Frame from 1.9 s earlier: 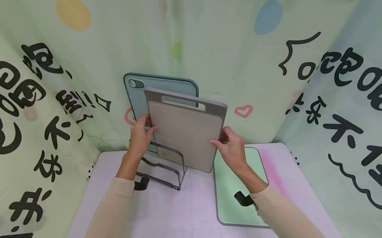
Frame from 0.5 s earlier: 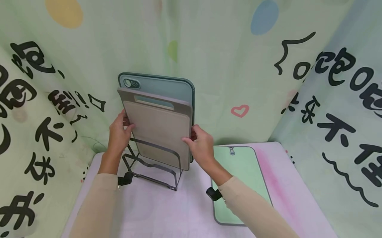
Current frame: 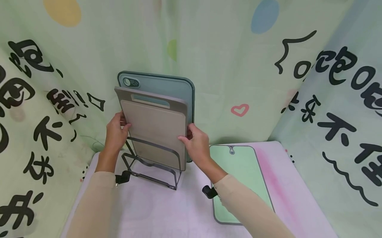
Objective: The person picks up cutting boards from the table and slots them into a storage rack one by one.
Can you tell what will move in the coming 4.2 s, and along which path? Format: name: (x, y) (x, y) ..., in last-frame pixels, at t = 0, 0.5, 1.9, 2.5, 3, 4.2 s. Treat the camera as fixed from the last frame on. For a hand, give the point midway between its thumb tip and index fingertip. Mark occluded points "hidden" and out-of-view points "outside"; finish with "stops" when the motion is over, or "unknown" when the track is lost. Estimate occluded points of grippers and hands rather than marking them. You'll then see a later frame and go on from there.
left hand: (134, 118) (134, 119) (133, 118) (135, 118) (134, 119) (157, 139)
right hand: (186, 134) (184, 132) (185, 132) (185, 132) (196, 135) (233, 152)

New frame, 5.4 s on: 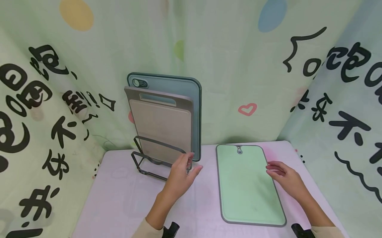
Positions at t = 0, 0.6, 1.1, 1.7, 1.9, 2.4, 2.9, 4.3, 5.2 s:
left hand: (204, 160) (220, 168) (222, 168) (223, 168) (224, 169) (227, 173) (228, 175) (224, 177) (223, 171)
right hand: (270, 165) (276, 170) (278, 173) (275, 172) (274, 172) (272, 173) stops

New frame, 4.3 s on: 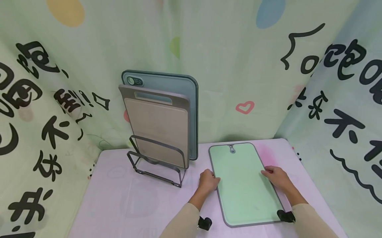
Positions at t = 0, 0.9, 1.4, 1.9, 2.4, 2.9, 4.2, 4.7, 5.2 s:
light green cutting board: (244, 182) (243, 184) (244, 184) (244, 184) (244, 184) (244, 187) (246, 191) stops
left hand: (222, 176) (220, 169) (220, 154) (219, 155) (218, 157) (218, 159) (215, 175) (217, 162) (219, 165)
right hand: (267, 167) (268, 170) (273, 183) (281, 202) (281, 202) (282, 197) (284, 179) (289, 192) (286, 195)

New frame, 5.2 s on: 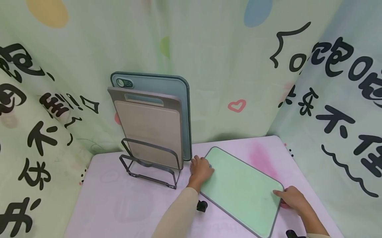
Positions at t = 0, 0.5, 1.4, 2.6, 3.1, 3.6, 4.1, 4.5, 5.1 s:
light green cutting board: (241, 190) (242, 189) (250, 184) (254, 164) (247, 156) (234, 150) (214, 146) (198, 145) (176, 142)
left hand: (213, 165) (213, 162) (216, 157) (213, 144) (204, 139) (186, 136) (166, 134) (152, 132) (136, 128)
right hand: (280, 192) (282, 191) (292, 182) (303, 164) (298, 157) (289, 151) (271, 147) (255, 146) (231, 144)

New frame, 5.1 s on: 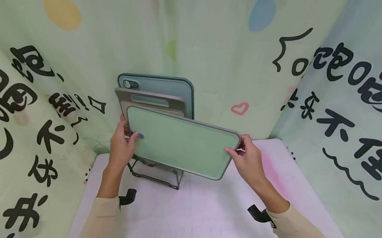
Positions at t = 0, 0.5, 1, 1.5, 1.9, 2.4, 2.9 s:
light green cutting board: (180, 142) (167, 144) (159, 146) (154, 151) (153, 154) stops
left hand: (141, 128) (132, 130) (127, 131) (125, 136) (124, 139) stops
right hand: (234, 145) (218, 146) (206, 146) (198, 150) (195, 153) stops

